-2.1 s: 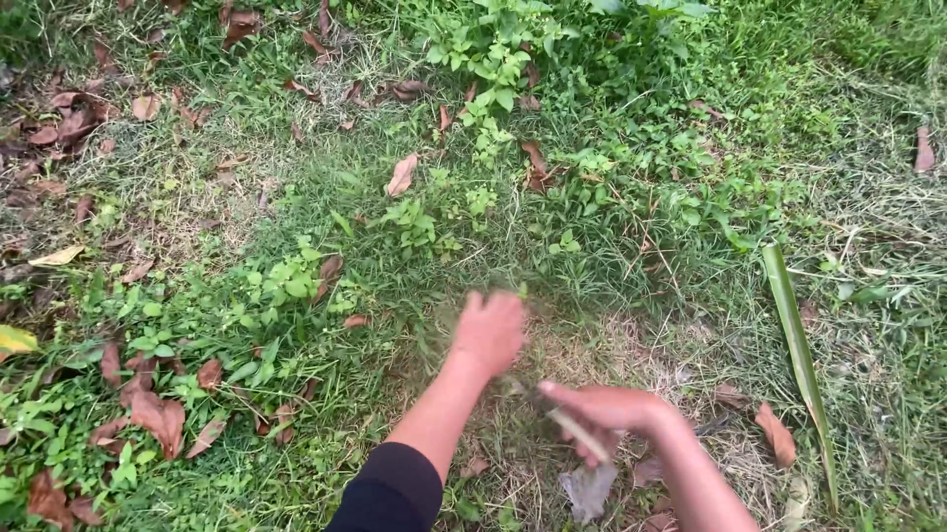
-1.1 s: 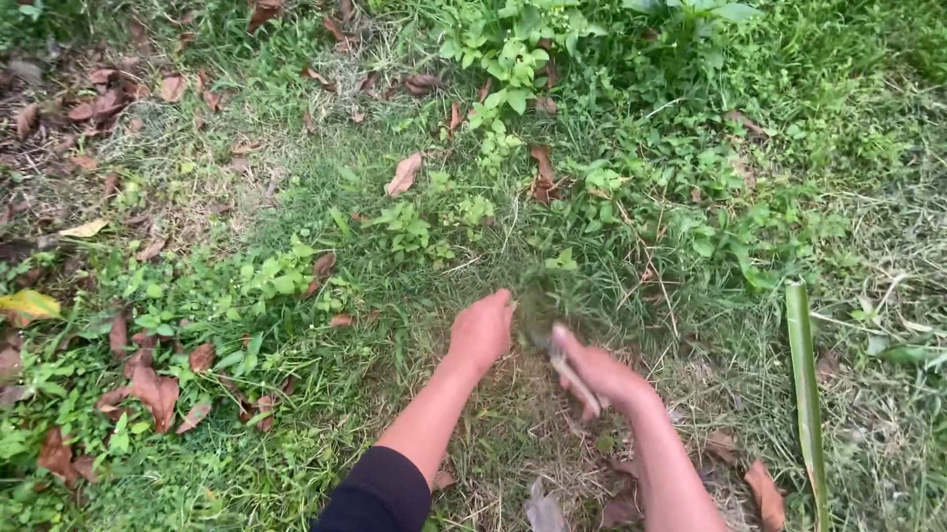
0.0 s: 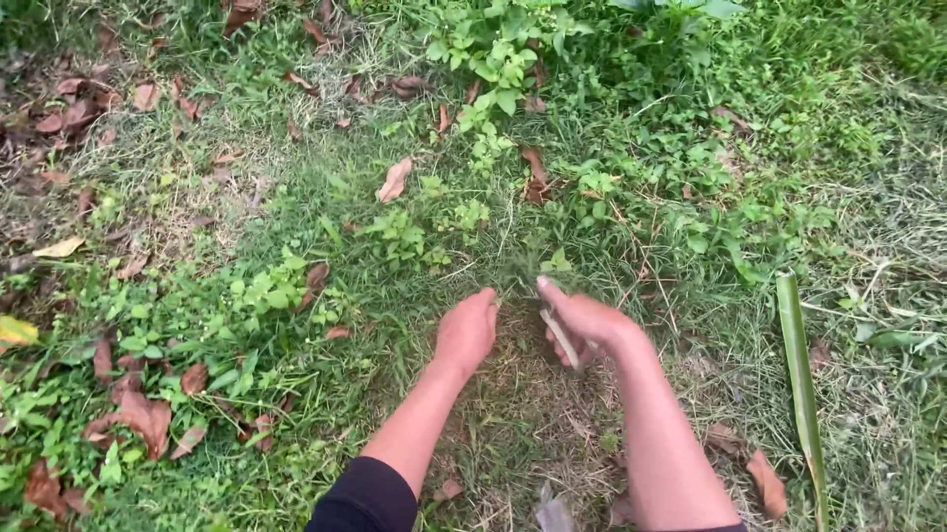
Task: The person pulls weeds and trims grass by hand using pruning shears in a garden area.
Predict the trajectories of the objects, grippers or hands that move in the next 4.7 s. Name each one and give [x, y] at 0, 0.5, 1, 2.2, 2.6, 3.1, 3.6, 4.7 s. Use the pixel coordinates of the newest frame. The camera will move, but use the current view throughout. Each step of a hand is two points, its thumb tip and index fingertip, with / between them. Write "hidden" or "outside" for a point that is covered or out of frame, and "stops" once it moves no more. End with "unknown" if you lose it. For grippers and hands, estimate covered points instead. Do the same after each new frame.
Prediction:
white-handled pruning shears: [555, 325] [536, 330] [554, 375] [510, 384] [497, 338] [492, 382] [478, 397] [524, 390]
left hand: [493, 307]/[491, 303] [485, 301]/[484, 301] [471, 333]/[468, 330] [458, 311]/[453, 313] [448, 303]/[446, 315] [437, 287]/[434, 296] [423, 282]/[422, 288] [510, 380]/[513, 348]
right hand: [545, 279]/[554, 339] [538, 293]/[535, 348] [560, 341]/[549, 399] [515, 347]/[515, 397] [509, 303]/[484, 352] [499, 341]/[483, 398] [468, 348]/[470, 406] [528, 348]/[521, 414]

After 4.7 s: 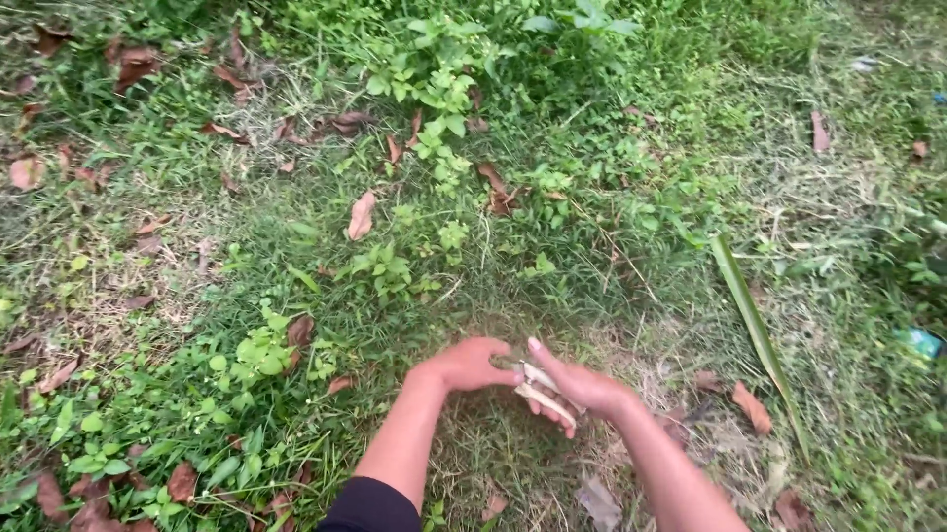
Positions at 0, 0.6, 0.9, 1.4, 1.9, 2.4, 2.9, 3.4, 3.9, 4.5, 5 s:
white-handled pruning shears: [539, 386] [559, 392] [555, 394] [550, 349] [625, 347] [577, 356] [577, 365] [566, 325] [552, 331] [547, 331] [553, 341]
left hand: [520, 379]/[510, 350] [518, 368]/[512, 363] [521, 369]/[516, 360] [562, 366]/[558, 353] [556, 348]/[549, 344] [535, 305]/[536, 289] [532, 304]/[535, 294] [533, 306]/[538, 292] [527, 303]/[529, 295] [525, 301]/[527, 299] [521, 301]/[521, 297]
right hand: [534, 344]/[539, 409] [561, 359]/[549, 416] [556, 371]/[561, 424] [564, 342]/[549, 351] [622, 347]/[602, 349] [576, 343]/[569, 354] [565, 349]/[568, 376] [562, 307]/[557, 325] [553, 305]/[544, 332] [560, 291]/[537, 332] [569, 299]/[545, 341]

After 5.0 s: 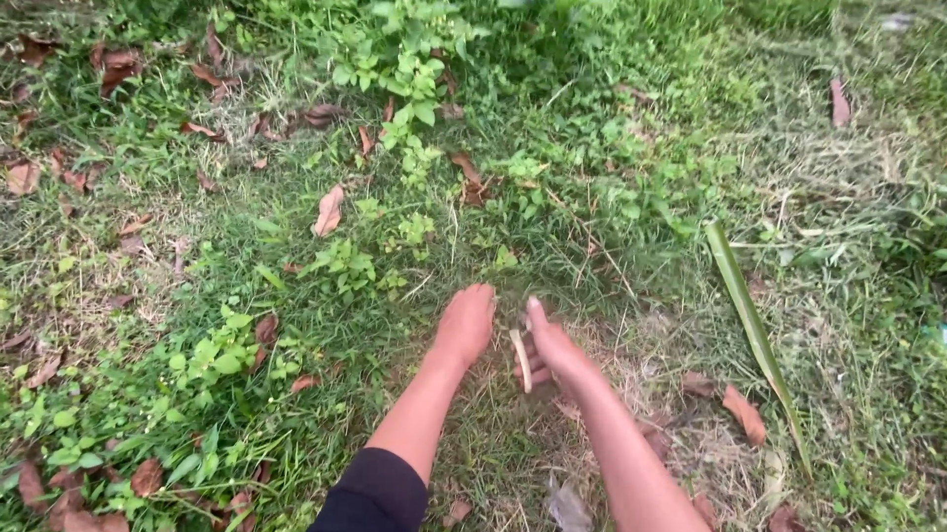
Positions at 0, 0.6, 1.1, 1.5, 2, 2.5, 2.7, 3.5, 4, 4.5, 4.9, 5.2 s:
white-handled pruning shears: [522, 346] [528, 342] [506, 316] [508, 336] [521, 405] [520, 379] [514, 367] [509, 374] [502, 367] [483, 342] [492, 345] [462, 329]
left hand: [487, 305]/[489, 300] [476, 300]/[475, 296] [469, 302]/[469, 301] [463, 308]/[460, 302] [427, 343]/[427, 327] [475, 347]/[473, 345] [472, 343]/[473, 340] [458, 355]/[459, 351] [440, 347]/[443, 323] [442, 312]/[436, 300] [435, 310]/[439, 301] [431, 308]/[434, 303]
right hand: [537, 302]/[515, 345] [534, 310]/[531, 361] [514, 285]/[513, 335] [512, 300]/[502, 344] [504, 355]/[511, 410] [522, 325]/[503, 382] [516, 311]/[502, 366] [524, 319]/[495, 373] [504, 329]/[495, 387] [484, 288]/[473, 344] [483, 293]/[487, 349] [471, 282]/[450, 335]

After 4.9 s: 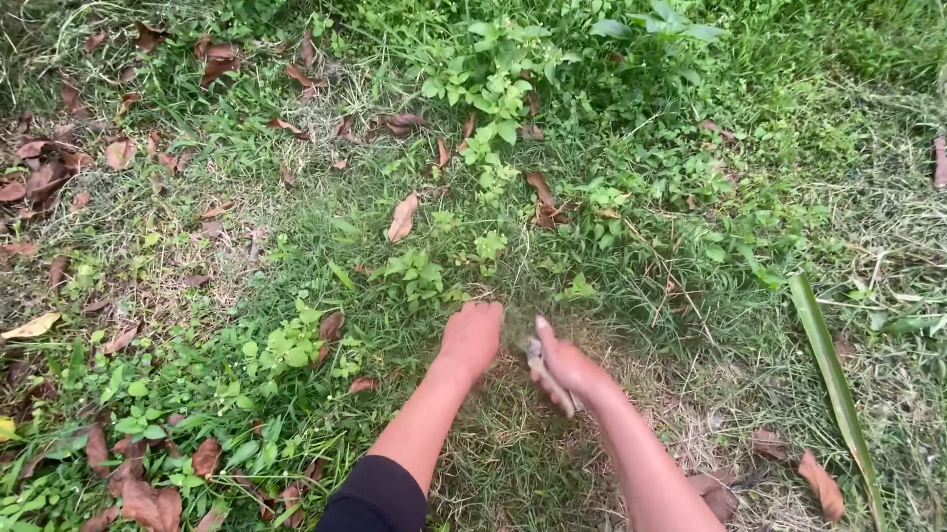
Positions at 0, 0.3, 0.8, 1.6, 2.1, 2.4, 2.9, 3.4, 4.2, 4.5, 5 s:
white-handled pruning shears: [545, 369] [516, 350] [522, 342] [541, 418] [554, 406] [545, 378] [479, 366] [476, 394] [479, 370] [469, 396] [488, 408]
left hand: [489, 326]/[493, 317] [487, 324]/[489, 319] [472, 324]/[477, 321] [450, 339]/[455, 333] [466, 357]/[462, 335] [439, 343]/[442, 314] [443, 348]/[444, 331] [442, 357]/[441, 346] [431, 351]/[435, 343] [431, 352]/[434, 345] [382, 344]/[379, 326]
right hand: [542, 315]/[538, 373] [531, 302]/[502, 354] [534, 296]/[513, 345] [527, 360]/[531, 423] [529, 389]/[529, 402] [532, 373]/[523, 380] [463, 345]/[468, 365] [460, 362]/[464, 391] [452, 355]/[471, 381] [444, 364]/[457, 393] [455, 384]/[480, 413]

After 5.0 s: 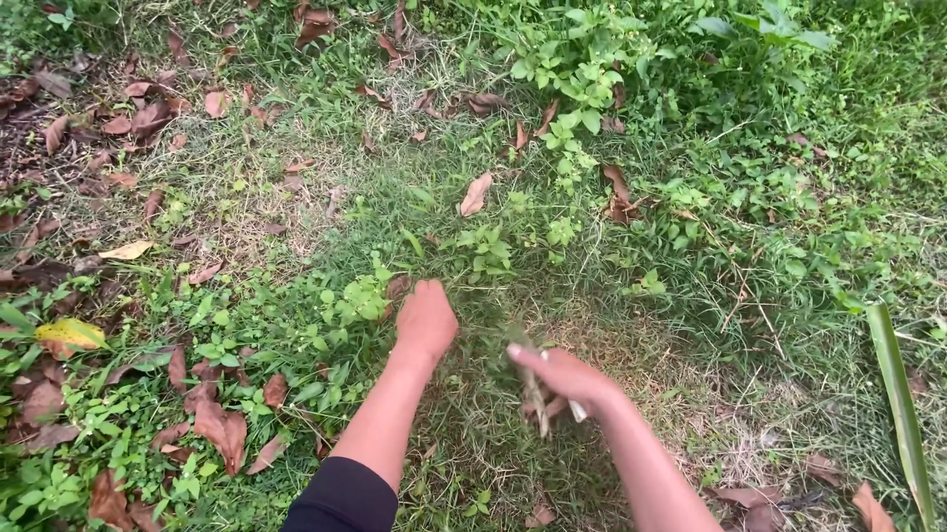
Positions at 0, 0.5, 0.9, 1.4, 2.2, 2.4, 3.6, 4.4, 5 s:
white-handled pruning shears: [539, 384] [536, 355] [544, 380] [505, 345] [519, 388] [504, 377] [536, 356] [612, 375] [621, 378]
left hand: [440, 311]/[438, 294] [476, 293]/[474, 270] [506, 326]/[505, 291] [470, 316]/[474, 309] [461, 313]/[459, 310] [462, 311]/[457, 310] [446, 334]/[437, 309] [609, 337]/[609, 330] [617, 344]/[613, 344]
right hand: [510, 356]/[528, 389] [521, 301]/[526, 345] [546, 336]/[529, 373] [512, 300]/[492, 347] [510, 325]/[506, 373] [508, 320]/[491, 376] [522, 304]/[521, 362] [643, 338]/[595, 378] [649, 351]/[602, 384]

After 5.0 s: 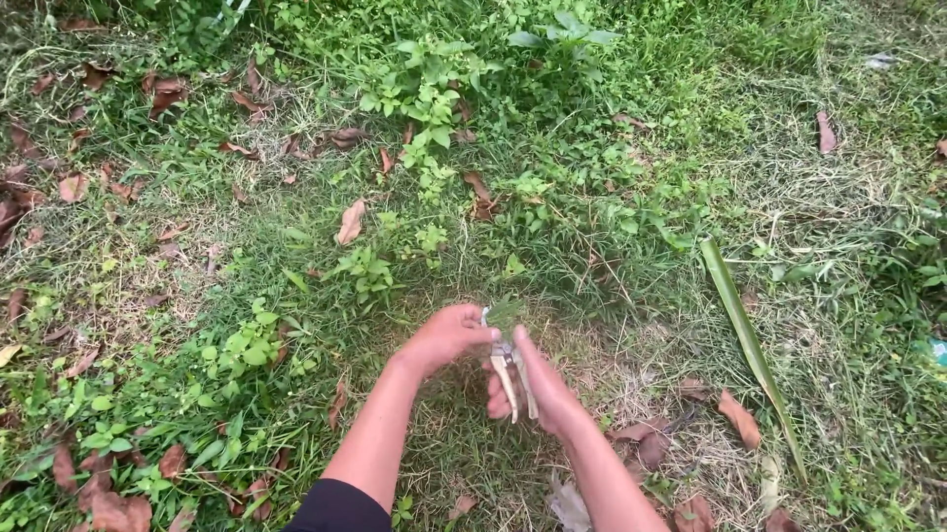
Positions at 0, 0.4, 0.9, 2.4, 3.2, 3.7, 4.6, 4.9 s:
white-handled pruning shears: [505, 362] [495, 352] [523, 328] [558, 313] [551, 310] [536, 311] [527, 340] [545, 339]
left hand: [495, 332]/[494, 333] [481, 312]/[485, 318] [511, 346]/[515, 324] [516, 303]/[519, 295] [504, 302]/[509, 297] [489, 305]/[498, 297] [459, 316]/[459, 289] [490, 312]/[520, 281]
right hand: [522, 331]/[491, 372] [492, 348]/[488, 372] [520, 328]/[506, 330] [547, 312]/[555, 330] [541, 306]/[560, 329] [522, 297]/[529, 325] [513, 325]/[512, 350] [542, 351]/[535, 330]

